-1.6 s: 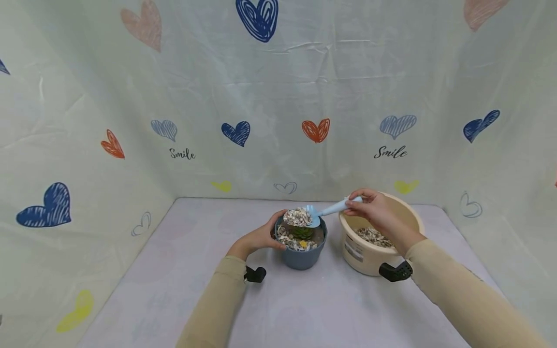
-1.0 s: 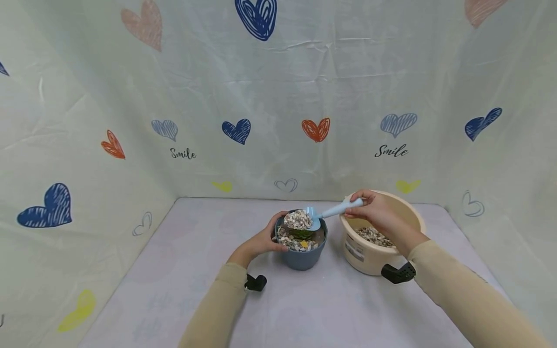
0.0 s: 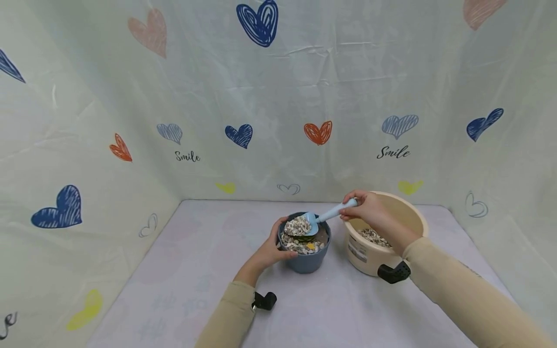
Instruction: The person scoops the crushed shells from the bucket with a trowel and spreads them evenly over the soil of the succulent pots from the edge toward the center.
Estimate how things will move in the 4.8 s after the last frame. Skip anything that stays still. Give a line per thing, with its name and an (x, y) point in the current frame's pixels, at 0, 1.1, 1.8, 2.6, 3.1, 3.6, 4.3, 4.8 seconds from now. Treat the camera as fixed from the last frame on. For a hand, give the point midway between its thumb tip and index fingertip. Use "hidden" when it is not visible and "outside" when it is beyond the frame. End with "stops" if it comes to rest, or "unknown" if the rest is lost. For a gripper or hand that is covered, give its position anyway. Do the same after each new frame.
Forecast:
right hand: (340, 209) (329, 201) stops

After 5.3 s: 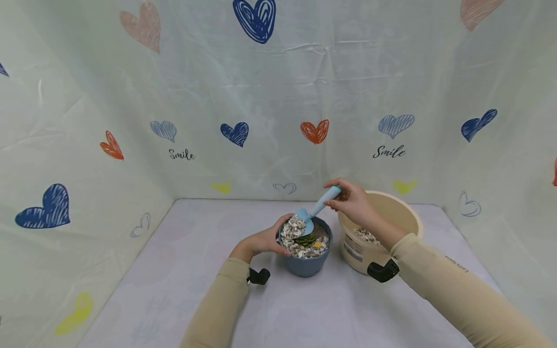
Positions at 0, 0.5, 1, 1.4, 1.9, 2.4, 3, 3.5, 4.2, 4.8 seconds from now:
left hand: (291, 234) (292, 235) (293, 237) (296, 238) (296, 238) (295, 239) (294, 242) (292, 243) (292, 245) (289, 241)

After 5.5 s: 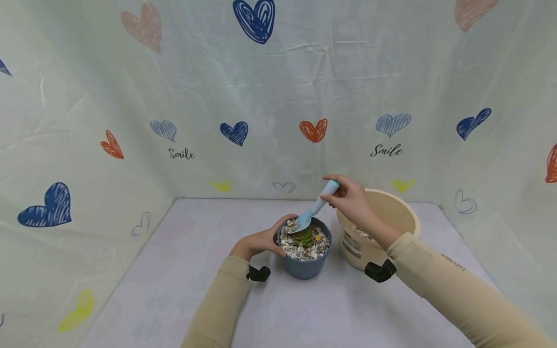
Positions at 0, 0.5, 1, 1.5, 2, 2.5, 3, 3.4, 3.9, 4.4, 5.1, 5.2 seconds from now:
light blue plastic trowel: (315, 209) (317, 207) (319, 207) (320, 207) (324, 205) (332, 204) (359, 203) (386, 202) (395, 208) (396, 211) (387, 207) (388, 210)
left hand: (291, 235) (291, 235) (291, 236) (289, 238) (289, 238) (289, 238) (292, 221) (313, 205) (351, 208) (365, 217) (364, 221) unknown
right hand: (321, 187) (322, 185) (324, 184) (325, 184) (329, 183) (339, 181) (376, 179) (408, 183) (423, 202) (418, 209) (397, 208) (397, 209)

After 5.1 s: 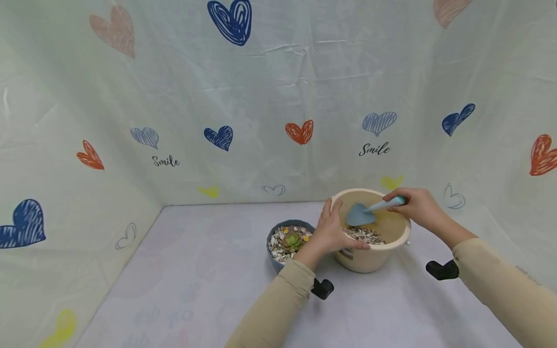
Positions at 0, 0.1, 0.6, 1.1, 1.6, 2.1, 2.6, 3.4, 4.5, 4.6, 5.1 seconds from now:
light blue plastic trowel: (376, 207) (377, 209) (380, 214) (385, 224) (382, 227) (380, 228) (381, 227) (380, 223) (387, 217) (388, 217) (391, 216)
right hand: (386, 207) (386, 209) (386, 211) (389, 219) (385, 223) (383, 222) (389, 218) (396, 213) (411, 210) (413, 210) (417, 209)

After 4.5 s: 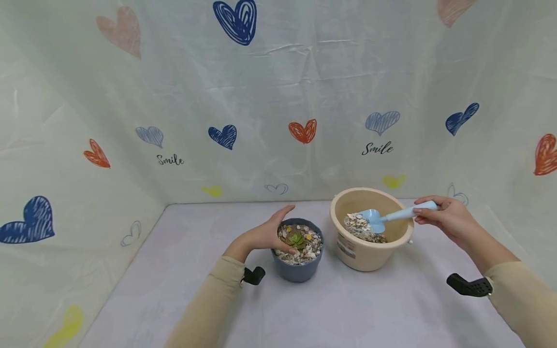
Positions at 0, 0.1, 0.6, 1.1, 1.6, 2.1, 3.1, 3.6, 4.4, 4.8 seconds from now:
light blue plastic trowel: (390, 217) (391, 216) (394, 216) (394, 215) (384, 216) (357, 219) (324, 225) (318, 226) (306, 223) (304, 221)
left hand: (293, 229) (290, 230) (284, 235) (288, 238) (286, 239) (284, 240) (283, 243) (282, 245) stops
right hand: (414, 209) (416, 209) (420, 209) (421, 208) (411, 209) (384, 210) (345, 214) (336, 214) (318, 208) (313, 204)

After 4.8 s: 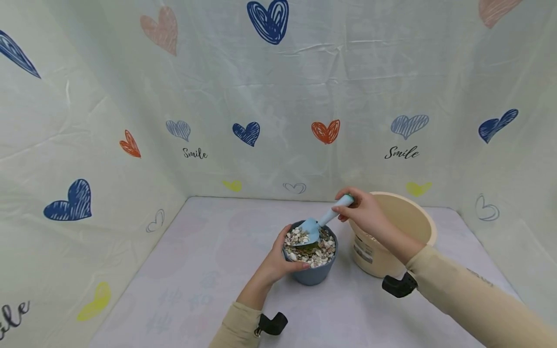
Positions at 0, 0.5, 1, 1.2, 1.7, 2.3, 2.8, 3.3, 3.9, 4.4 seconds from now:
right hand: (333, 204) (327, 200) (327, 200) (327, 200) (330, 205) (331, 205) (327, 200) (325, 197) (321, 192) (321, 191)

